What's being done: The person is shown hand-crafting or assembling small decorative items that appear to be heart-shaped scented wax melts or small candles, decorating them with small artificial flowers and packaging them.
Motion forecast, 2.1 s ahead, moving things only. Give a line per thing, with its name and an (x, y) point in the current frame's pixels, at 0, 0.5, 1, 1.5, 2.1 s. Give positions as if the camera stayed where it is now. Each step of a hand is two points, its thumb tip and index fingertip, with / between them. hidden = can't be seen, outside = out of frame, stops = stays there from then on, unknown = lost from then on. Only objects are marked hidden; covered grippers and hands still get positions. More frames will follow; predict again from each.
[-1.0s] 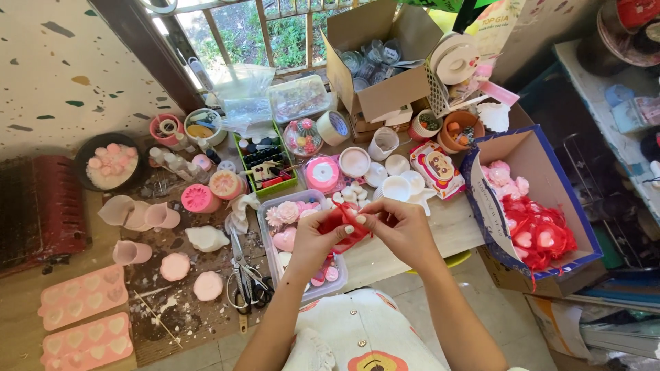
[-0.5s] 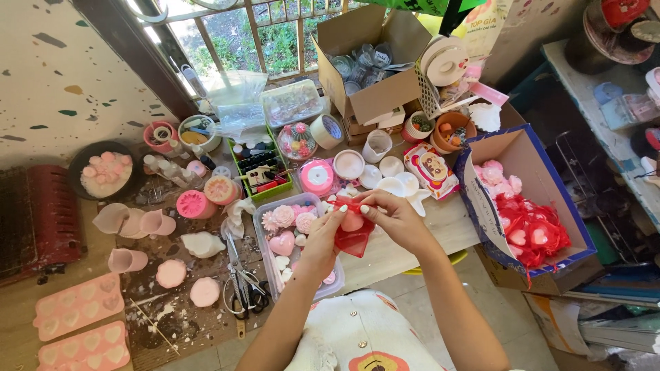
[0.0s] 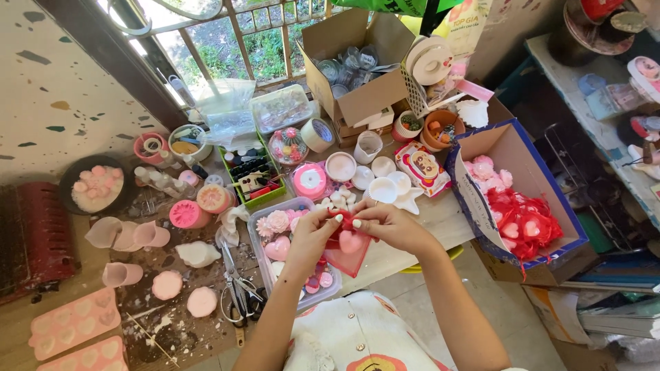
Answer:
red organza pouch with pink wax heart: (348, 245) (354, 233) (345, 234) (345, 243) (353, 231)
left hand: (339, 218)/(346, 217) (332, 214)/(341, 211) (309, 213)/(321, 215) (312, 227)/(322, 227) (314, 199)/(326, 197)
right hand: (356, 224)/(351, 227) (376, 217)/(372, 214) (396, 212)/(389, 214) (375, 212)/(372, 215) (382, 218)/(381, 212)

